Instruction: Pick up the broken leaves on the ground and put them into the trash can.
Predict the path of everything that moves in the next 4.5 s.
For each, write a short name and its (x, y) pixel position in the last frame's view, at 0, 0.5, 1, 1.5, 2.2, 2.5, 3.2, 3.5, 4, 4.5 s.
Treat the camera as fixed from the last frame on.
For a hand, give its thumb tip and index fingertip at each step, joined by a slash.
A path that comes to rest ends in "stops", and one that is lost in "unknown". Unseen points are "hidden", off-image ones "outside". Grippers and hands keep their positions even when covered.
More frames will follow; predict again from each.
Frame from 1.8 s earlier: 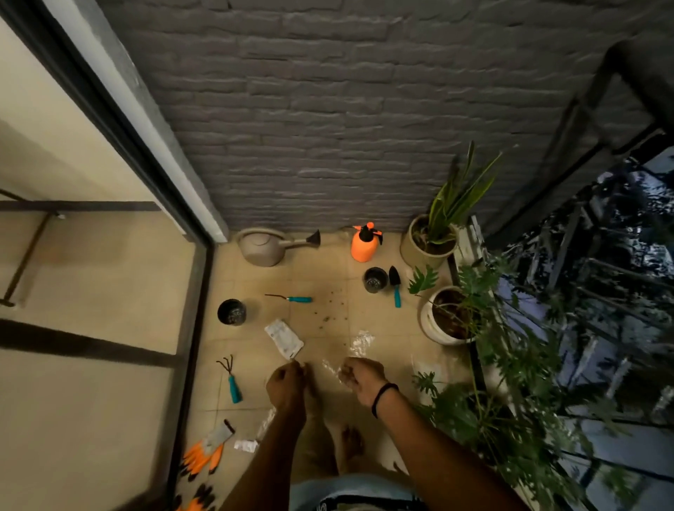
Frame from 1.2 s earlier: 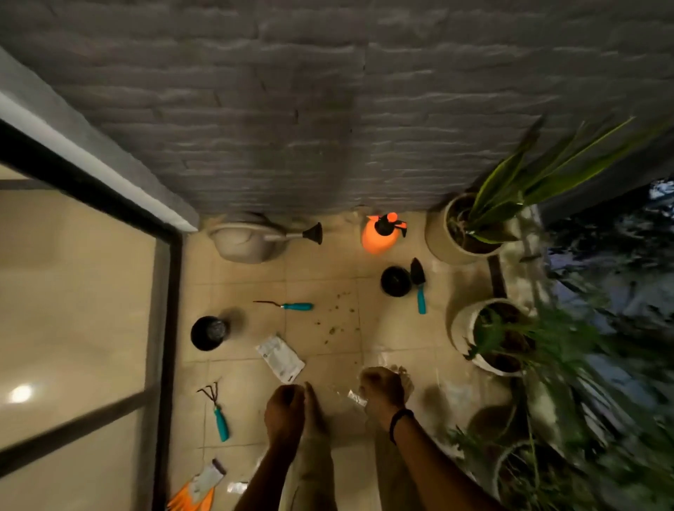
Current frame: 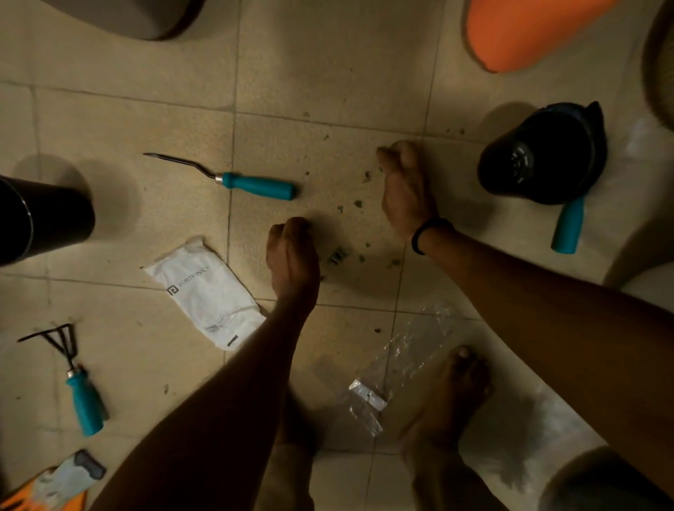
bunch of broken green leaf bits: (348, 240) (342, 257) (330, 268) (348, 272) (332, 269) (327, 270) (324, 274) (323, 275) (313, 280) (270, 305)

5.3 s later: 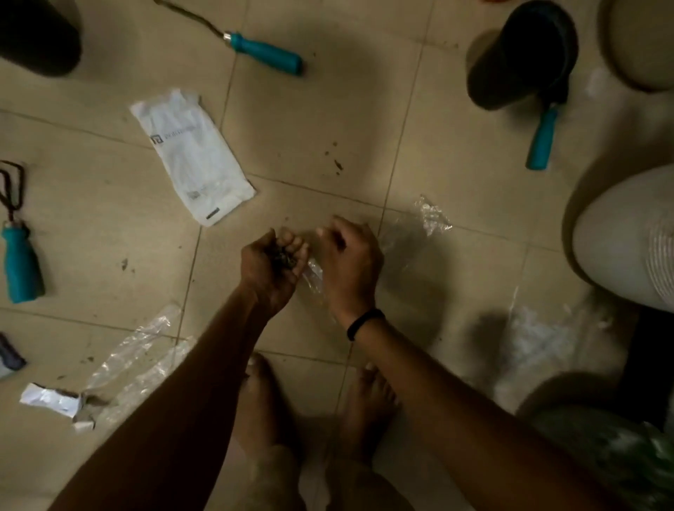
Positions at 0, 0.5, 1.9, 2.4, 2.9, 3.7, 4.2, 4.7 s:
bunch of broken green leaf bits: (282, 257) (273, 260) (273, 211) (284, 212) (292, 211) (281, 149) (282, 154) (263, 182)
left hand: (276, 234)/(288, 242) (263, 236)/(274, 242) (258, 188)/(280, 188) (270, 189)/(296, 189) (277, 187)/(304, 187) (268, 127)/(291, 121) (268, 130)/(294, 128) (247, 162)/(272, 157)
right hand: (326, 231)/(329, 220) (367, 234)/(363, 233) (334, 150)/(327, 147) (353, 166)/(327, 151) (364, 158)/(350, 156) (340, 41)/(326, 3) (334, 75)/(317, 59) (340, 155)/(326, 134)

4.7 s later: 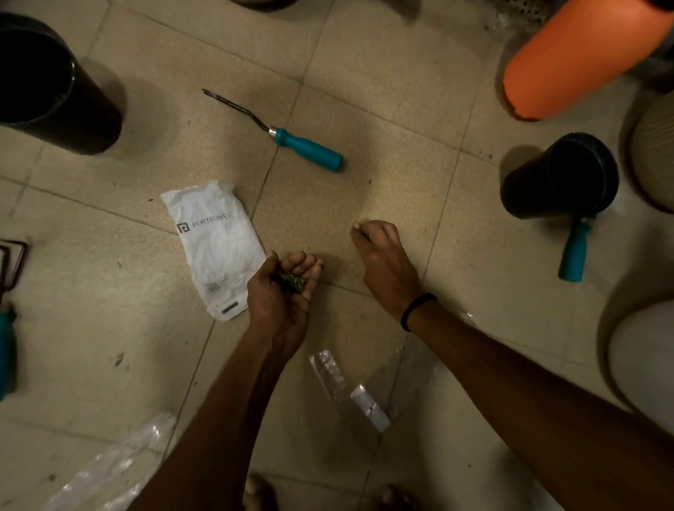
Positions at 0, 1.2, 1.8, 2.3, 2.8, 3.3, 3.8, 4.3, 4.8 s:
bunch of broken green leaf bits: (292, 281) hidden hidden outside outside outside outside outside outside

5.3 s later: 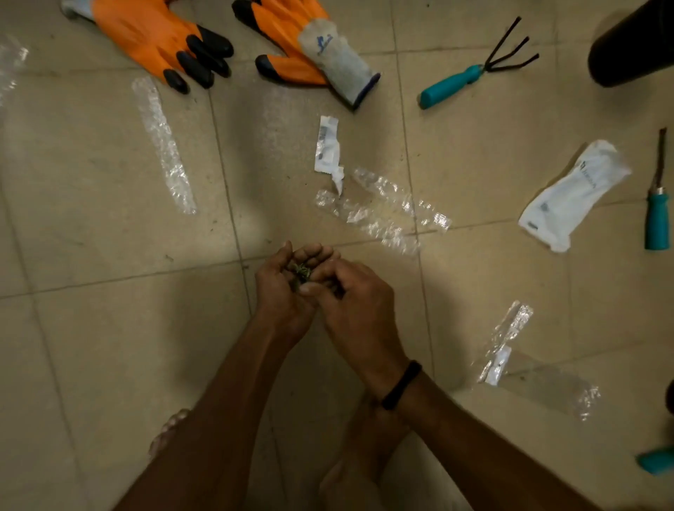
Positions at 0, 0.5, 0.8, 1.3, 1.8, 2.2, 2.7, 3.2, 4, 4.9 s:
bunch of broken green leaf bits: (302, 273) (228, 335) (208, 344) (199, 332) (167, 326) (174, 328) (167, 324) (171, 338) (173, 322) (133, 333)
left hand: (293, 242)/(323, 251) (220, 305)/(236, 316) (202, 313)/(217, 327) (185, 303)/(212, 304) (152, 300)/(176, 300) (160, 300)/(181, 303) (150, 298)/(176, 296) (155, 309)/(180, 310) (157, 297)/(183, 294) (114, 311)/(134, 306)
right hand: (310, 284)/(311, 282) (335, 305)/(348, 291) (330, 286)/(334, 280) (219, 313)/(222, 315) (237, 279)/(275, 241) (254, 254)/(256, 251) (250, 264)/(249, 268) (238, 266)/(257, 240) (234, 258)/(235, 262) (179, 251)/(175, 253)

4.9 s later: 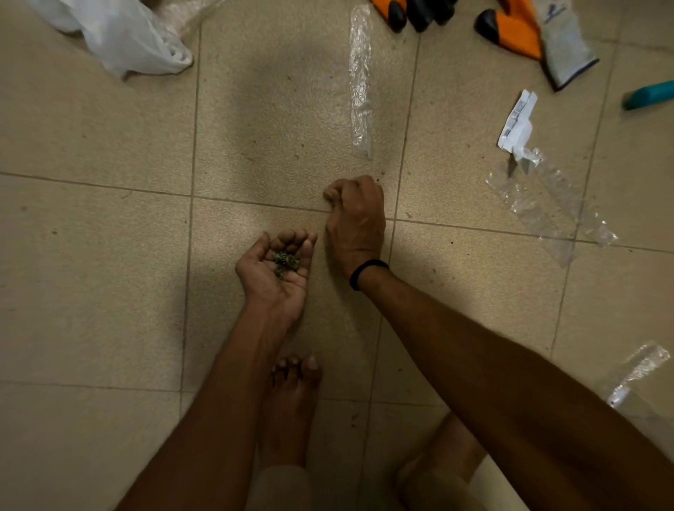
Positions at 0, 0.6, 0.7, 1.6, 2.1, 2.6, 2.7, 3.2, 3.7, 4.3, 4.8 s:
bunch of broken green leaf bits: (285, 261) (316, 247) (316, 250) (339, 260) (343, 254) (347, 255) (347, 254) (364, 284) (220, 270) outside outside
left hand: (271, 234)/(297, 234) (309, 217)/(337, 218) (313, 220)/(340, 221) (342, 226)/(371, 230) (348, 224)/(377, 228) (355, 227)/(385, 233) (354, 226)/(384, 231) (377, 259)/(423, 270) unknown
right hand: (343, 193)/(338, 193) (395, 229)/(397, 215) (414, 226)/(424, 212) (406, 184)/(436, 169) (382, 162)/(436, 162) (417, 167)/(442, 173) (421, 168)/(443, 173) (425, 297)/(427, 298) unknown

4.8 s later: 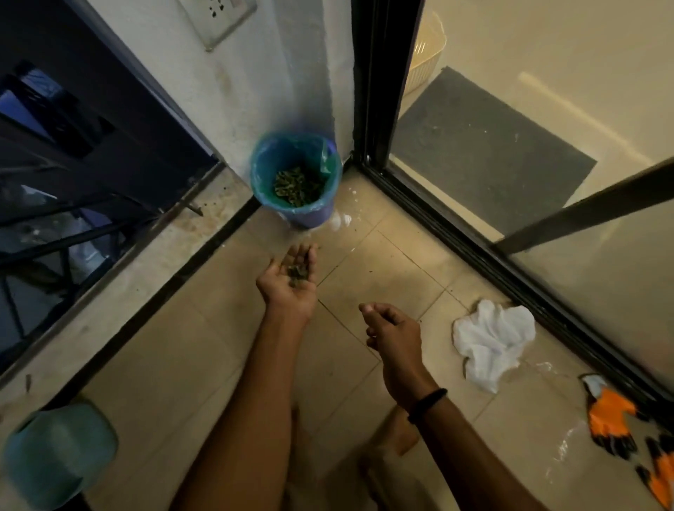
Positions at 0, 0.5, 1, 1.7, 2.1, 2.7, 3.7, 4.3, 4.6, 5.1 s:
bunch of broken green leaf bits: (297, 274) (295, 186) stops
left hand: (281, 253)/(302, 241) (273, 154)/(287, 167) (362, 258)/(364, 251) (368, 273)/(369, 274) (369, 267)/(370, 269) (370, 270)/(369, 270) (367, 273)/(372, 273) (281, 160)/(281, 175) (280, 186)/(268, 167) (393, 325)/(404, 296)
right hand: (366, 305)/(359, 305) (338, 279)/(332, 279) (378, 318)/(376, 320) (417, 325)/(426, 327) (421, 321)/(422, 320) (420, 298)/(422, 298) (397, 307)/(397, 306) (313, 165)/(314, 175) (312, 201)/(317, 193) (455, 372)/(453, 369)

